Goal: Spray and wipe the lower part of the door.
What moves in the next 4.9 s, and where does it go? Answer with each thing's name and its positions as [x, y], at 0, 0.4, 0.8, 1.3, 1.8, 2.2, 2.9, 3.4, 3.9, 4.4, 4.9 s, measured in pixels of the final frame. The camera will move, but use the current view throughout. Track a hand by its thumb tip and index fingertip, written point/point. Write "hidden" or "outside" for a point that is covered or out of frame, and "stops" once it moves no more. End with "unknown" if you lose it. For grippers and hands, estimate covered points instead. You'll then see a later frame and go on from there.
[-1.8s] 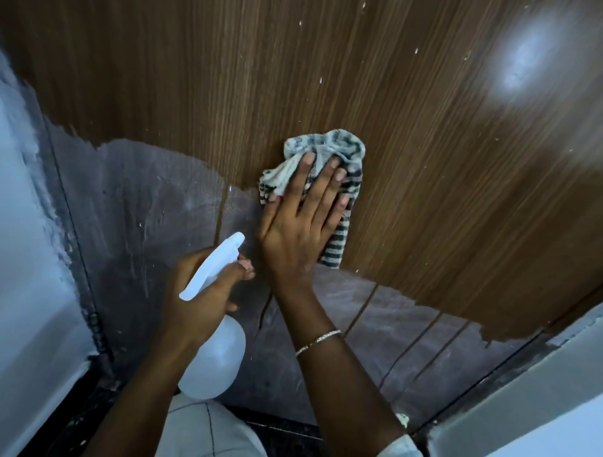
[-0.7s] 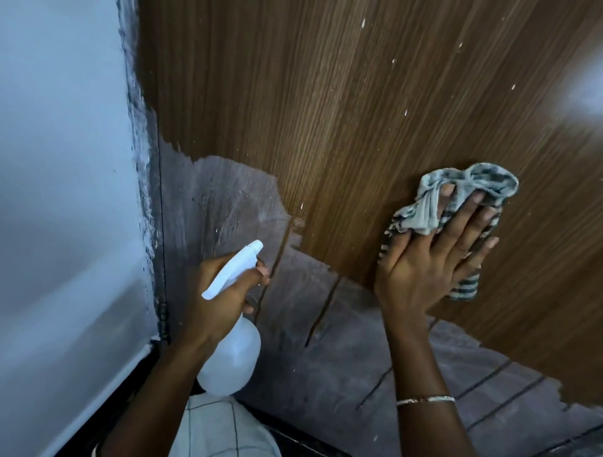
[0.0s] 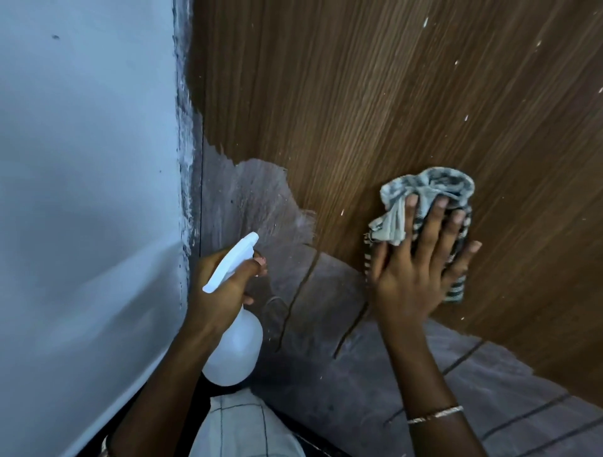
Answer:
white spray bottle: [235, 320] [215, 308] [193, 314] [175, 307] [159, 304] [144, 328] [146, 338] [143, 339] [125, 348] [123, 352] [163, 346]
striped cleaning cloth: [424, 219] [285, 149] [366, 219] [207, 117] [300, 175] [215, 156] [204, 179] [314, 204] [223, 238] [198, 215] [296, 236]
left hand: [251, 255]/[249, 246] [229, 239]/[228, 235] [215, 244]/[219, 244] [188, 236]/[188, 231] [177, 234]/[173, 227] [162, 258]/[168, 255] [170, 271]/[173, 268] [174, 274]/[177, 282] [155, 282]/[148, 287] [155, 287]/[148, 293] [185, 287]/[178, 276]
right hand: [393, 235]/[431, 203] [261, 162]/[275, 122] [341, 227]/[375, 199] [195, 135]/[190, 91] [271, 185]/[295, 152] [207, 176]/[205, 136] [196, 197]/[187, 161] [290, 212]/[312, 182] [228, 258]/[207, 228] [197, 233]/[178, 200] [287, 256]/[280, 223]

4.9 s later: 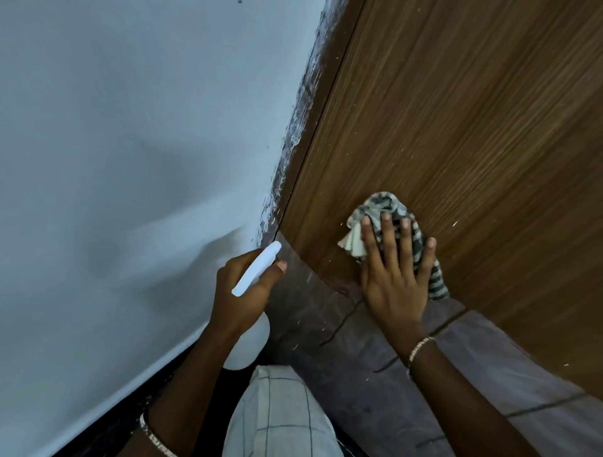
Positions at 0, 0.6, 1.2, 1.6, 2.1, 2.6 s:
white spray bottle: [250, 316] [272, 323] [311, 333] [346, 339] [363, 344] [385, 355]
striped cleaning cloth: [389, 237] [395, 266] [379, 232] [488, 311] [476, 289] [468, 278]
left hand: [280, 265]/[267, 252] [311, 268]/[291, 256] [347, 285]/[343, 275] [377, 293]/[378, 284] [394, 291]/[391, 282] [414, 306]/[426, 317]
right hand: [372, 255]/[377, 221] [382, 288]/[382, 256] [363, 251]/[359, 217] [450, 317]/[459, 288] [447, 307]/[464, 279] [430, 285]/[462, 262]

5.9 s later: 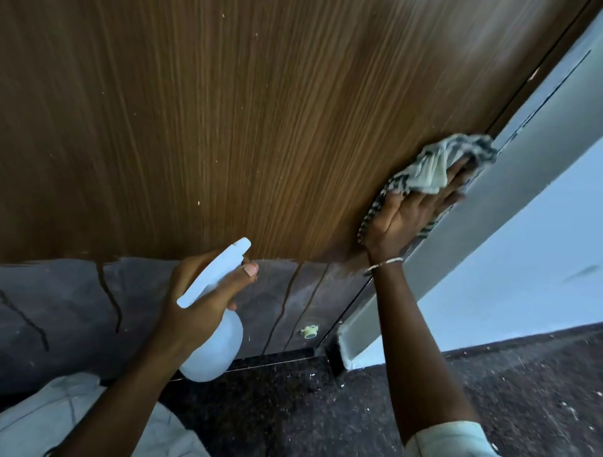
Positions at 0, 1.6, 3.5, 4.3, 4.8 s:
white spray bottle: [214, 320] [217, 350] [142, 376] [107, 385] [109, 377]
striped cleaning cloth: [429, 181] [370, 245] [339, 251] [303, 228] [264, 214]
left hand: [258, 269]/[253, 266] [255, 302]/[251, 310] [206, 306]/[201, 321] [172, 327]/[173, 298] [168, 328]/[164, 315]
right hand: [402, 189]/[440, 174] [345, 250]/[370, 224] [317, 251]/[346, 237] [275, 244]/[285, 214] [244, 236]/[257, 199]

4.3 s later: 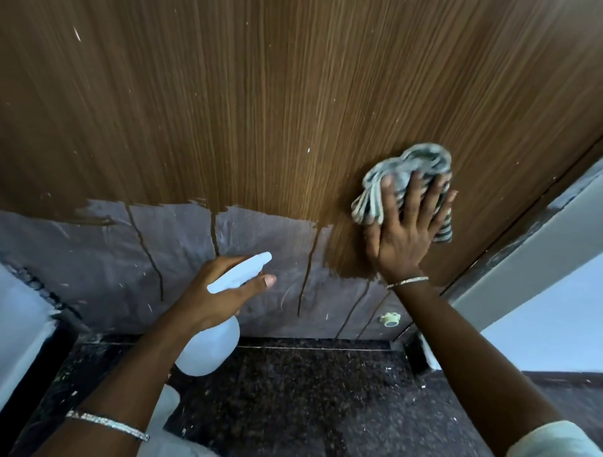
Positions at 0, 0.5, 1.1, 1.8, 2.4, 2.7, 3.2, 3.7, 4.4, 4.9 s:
white spray bottle: [217, 320] [217, 314] [204, 312] [177, 302] [131, 318] [132, 319] [106, 323] [87, 334] [46, 333] [26, 351]
striped cleaning cloth: [407, 188] [369, 168] [370, 145] [289, 156] [254, 145] [231, 247] [206, 181] [178, 134] [96, 148] [113, 217]
left hand: [272, 277]/[272, 252] [269, 276]/[261, 270] [254, 265]/[252, 261] [212, 246]/[207, 253] [162, 258]/[156, 264] [163, 257]/[157, 249] [136, 260]/[126, 280] [117, 265]/[115, 283] [65, 267]/[67, 286] [49, 283]/[53, 293]
right hand: [372, 208]/[389, 171] [344, 194]/[364, 150] [339, 168]/[371, 121] [270, 177]/[281, 129] [235, 173]/[235, 122] [228, 264]/[200, 241] [189, 211]/[171, 168] [168, 165]/[146, 108] [106, 180]/[49, 128] [126, 235]/[69, 204]

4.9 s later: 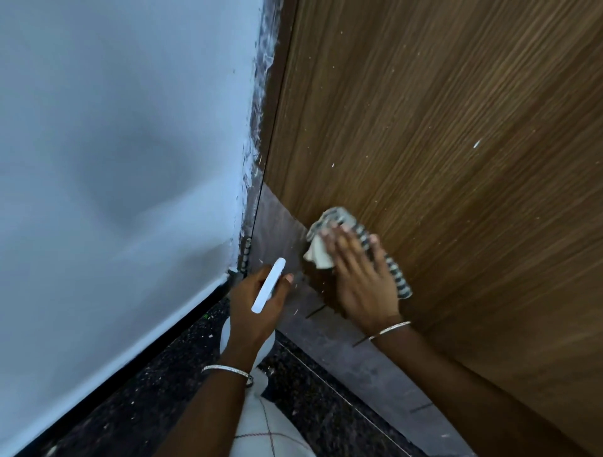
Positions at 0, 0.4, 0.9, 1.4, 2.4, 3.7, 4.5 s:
white spray bottle: [254, 317] [249, 313] [232, 313] [234, 315] [199, 325] [191, 381] [181, 375]
striped cleaning cloth: [349, 248] [310, 238] [354, 214] [278, 249] [309, 216] [264, 300] [251, 300]
left hand: [289, 275]/[285, 282] [280, 269]/[278, 279] [264, 266]/[265, 286] [263, 265]/[263, 279] [235, 270]/[229, 288] [218, 340]/[209, 363] [209, 334]/[198, 357]
right hand: [343, 264]/[332, 226] [300, 254]/[292, 219] [349, 231]/[341, 188] [263, 272]/[254, 241] [307, 232]/[292, 195] [260, 317]/[248, 295] [242, 315]/[232, 292]

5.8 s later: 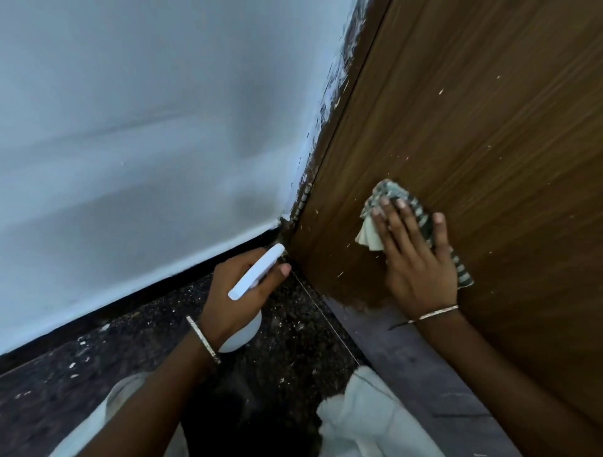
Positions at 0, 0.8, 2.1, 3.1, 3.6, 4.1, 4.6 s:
white spray bottle: [242, 305] [250, 343] [210, 352] [257, 381] [277, 392] [254, 390] [297, 393]
striped cleaning cloth: [405, 230] [433, 272] [354, 324] [437, 323] [397, 337] [418, 348] [423, 367]
left hand: [286, 265]/[272, 281] [301, 313]/[293, 318] [266, 323]/[262, 325] [316, 365]/[304, 355] [338, 376]/[309, 382] [316, 374]/[294, 379] [353, 378]/[329, 390]
right hand: [399, 247]/[388, 207] [420, 283]/[419, 249] [350, 342]/[335, 317] [429, 334]/[413, 301] [388, 352]/[383, 320] [418, 364]/[402, 330] [414, 380]/[410, 349]

